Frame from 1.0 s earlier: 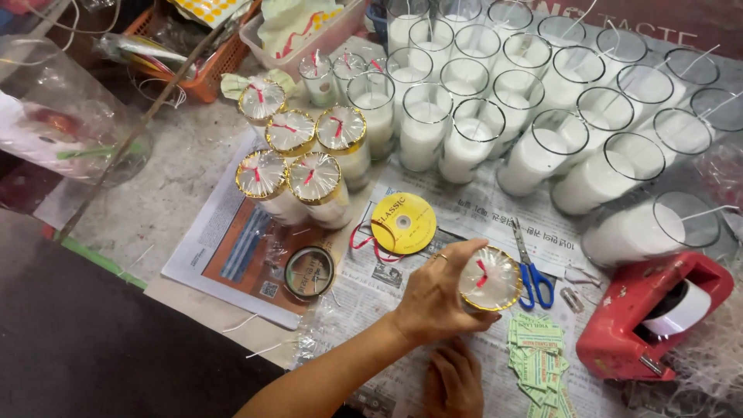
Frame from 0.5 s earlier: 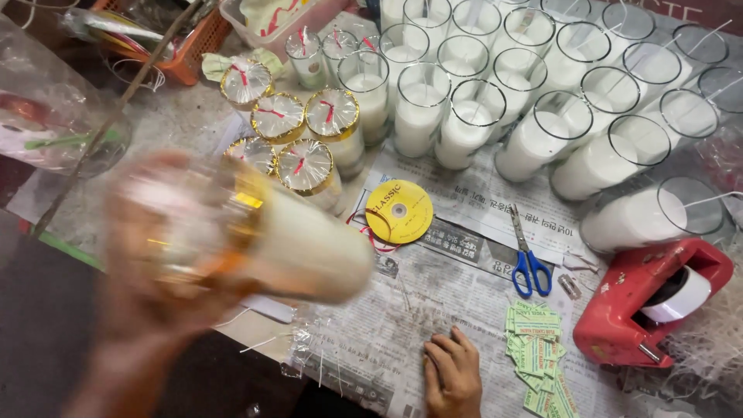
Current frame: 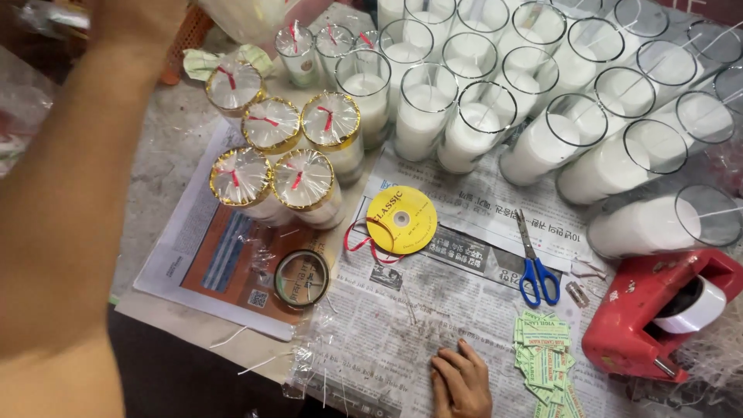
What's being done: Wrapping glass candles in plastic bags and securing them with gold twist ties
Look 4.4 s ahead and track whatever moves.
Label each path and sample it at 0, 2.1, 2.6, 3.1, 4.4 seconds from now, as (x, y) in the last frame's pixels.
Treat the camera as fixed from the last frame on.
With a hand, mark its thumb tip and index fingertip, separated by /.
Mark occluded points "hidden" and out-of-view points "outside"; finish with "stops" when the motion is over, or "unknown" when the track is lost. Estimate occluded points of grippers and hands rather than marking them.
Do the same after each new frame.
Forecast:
white candle in clear glass: (659, 224) (659, 224) (659, 224) (610, 257) (496, 306)
blue-handled scissors: (534, 267) (534, 267) (534, 267) (534, 267) (529, 252)
left hand: (204, 43)/(154, 7) (145, 293)/(163, 279) (201, 299)/(209, 292) unknown
right hand: (435, 368)/(433, 359) (543, 299)/(558, 281) (645, 203)/outside (587, 248)/(740, 216) (532, 279)/(547, 259)

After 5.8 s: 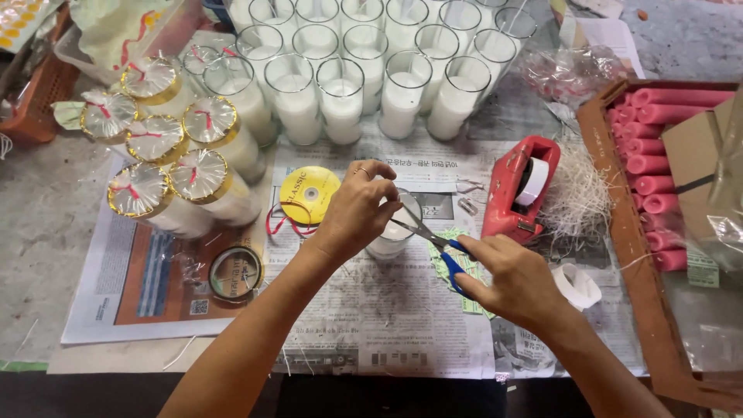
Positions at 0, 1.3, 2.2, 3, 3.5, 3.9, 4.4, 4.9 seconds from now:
white candle in clear glass: (392, 225) (392, 225) (392, 225) (392, 225) (392, 225) (392, 225) (386, 220) (404, 239)
blue-handled scissors: (443, 246) (437, 220) (422, 186) stops
small metal razor blade: (468, 207) hidden hidden hidden (458, 226) (459, 260) (481, 232) (444, 224)
left hand: (397, 204)/(392, 205) (397, 175)/(387, 182) unknown
right hand: (458, 274)/(459, 238) (444, 241)/(439, 213) (471, 196)/(471, 196) (470, 206)/(468, 198) (455, 233)/(454, 231) (463, 269)/(461, 262) (486, 239)/(486, 235) (453, 225)/(453, 227)

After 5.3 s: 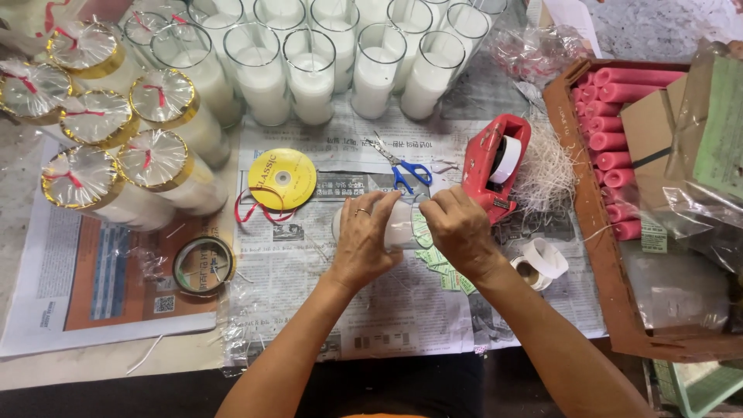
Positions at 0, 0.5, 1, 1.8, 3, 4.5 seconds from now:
white candle in clear glass: (385, 224) (385, 225) (385, 226) (387, 225) (364, 206) (365, 211)
roll of gold tape: (203, 266) (203, 266) (203, 266) (203, 266) (203, 266) (334, 305)
left hand: (394, 252)/(399, 191) (393, 252)/(397, 190) (396, 253)/(401, 193) (396, 254)/(403, 194) (384, 244)/(348, 181) (300, 320)/(316, 306)
right hand: (432, 204)/(430, 214) (430, 207)/(431, 215) (431, 211)/(433, 219) (433, 218)/(434, 223) (436, 192)/(436, 175) (369, 293)/(346, 288)

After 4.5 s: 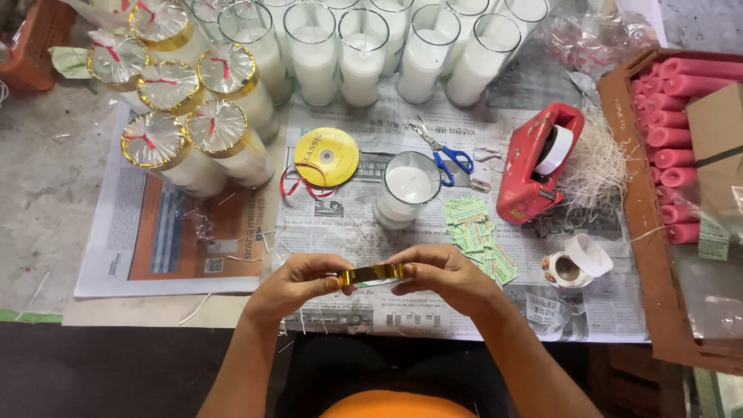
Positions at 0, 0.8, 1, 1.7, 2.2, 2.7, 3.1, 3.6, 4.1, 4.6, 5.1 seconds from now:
roll of gold tape: (374, 274) (384, 276) (384, 277) (396, 252) (398, 248) (387, 255) (391, 258) (392, 262) (382, 257) (308, 182) (306, 180)
left hand: (341, 284)/(356, 273) (355, 281)/(369, 273) (357, 282)/(371, 275) (388, 280)/(396, 266) (394, 275)/(398, 262) (383, 275)/(391, 259) (391, 278)/(400, 263) (390, 285)/(399, 267) (400, 285)/(400, 279) (333, 212)/(324, 207) (331, 204)/(324, 202)
right hand: (408, 265)/(386, 259) (416, 272)/(401, 268) (413, 272)/(401, 268) (432, 247)/(421, 237) (435, 244)/(429, 241) (437, 245)/(427, 241) (411, 275)/(414, 250) (422, 262)/(419, 257) (430, 236)/(429, 237) (451, 213)/(453, 213) (450, 211)/(454, 211)

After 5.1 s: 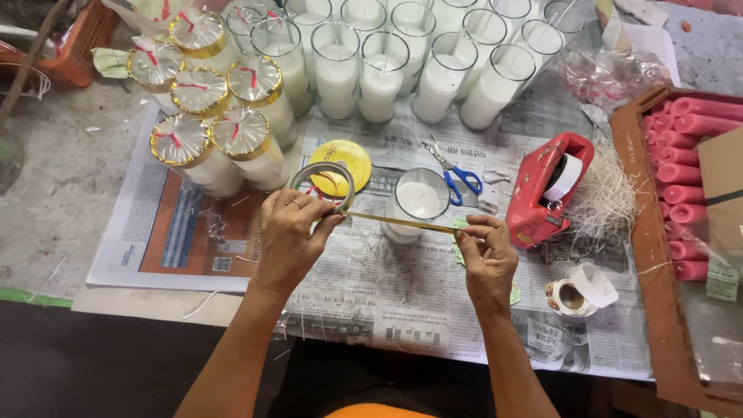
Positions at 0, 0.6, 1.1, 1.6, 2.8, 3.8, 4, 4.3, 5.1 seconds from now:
roll of gold tape: (320, 190) (321, 186) (322, 186) (324, 185) (329, 186) (330, 191) (329, 192) (328, 192) (348, 154)
left hand: (342, 215)/(335, 212) (341, 211)/(336, 207) (343, 212)/(338, 207) (343, 211)/(339, 206) (345, 218)/(340, 210) (346, 224)/(340, 216) (346, 224)/(340, 216) (345, 221)/(340, 215) (365, 178)/(359, 173)
right hand: (457, 231)/(461, 231) (456, 231)/(459, 229) (458, 231)/(461, 230) (459, 230)/(461, 229) (455, 205)/(455, 202) (452, 221)/(453, 196) (441, 228)/(453, 193) (400, 241)/(453, 177) (397, 230)/(441, 177)

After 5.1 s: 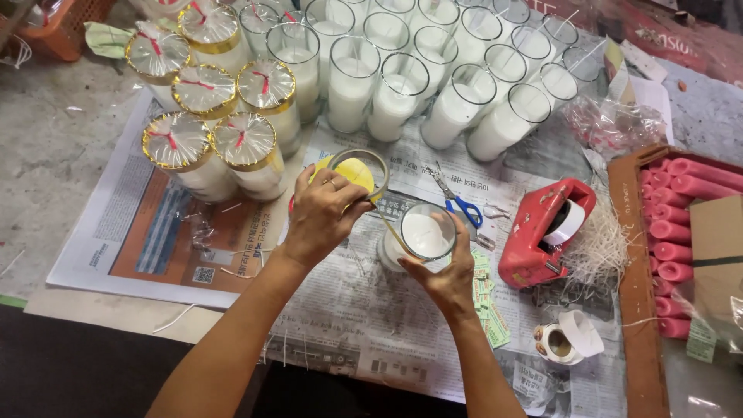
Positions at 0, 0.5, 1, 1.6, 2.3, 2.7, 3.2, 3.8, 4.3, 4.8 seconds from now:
roll of gold tape: (356, 176) (389, 183) (393, 189) (359, 231) (360, 223) (352, 187) (391, 190) (364, 215) (364, 234) (343, 211)
left hand: (372, 204)/(366, 198) (397, 207)/(395, 200) (401, 214)/(398, 204) (393, 249)/(381, 251) (392, 252)/(371, 248) (367, 222)/(349, 215) (400, 219)/(388, 211) (393, 241)/(377, 239) (401, 255)/(384, 258) (366, 243)/(349, 238)
right hand: (398, 263)/(449, 212) (409, 273)/(441, 208) (408, 278)/(465, 230) (413, 285)/(440, 199) (384, 256)/(451, 221) (390, 267)/(453, 227) (395, 276)/(443, 220) (420, 283)/(439, 206) (394, 273)/(452, 215) (391, 265)/(446, 218)

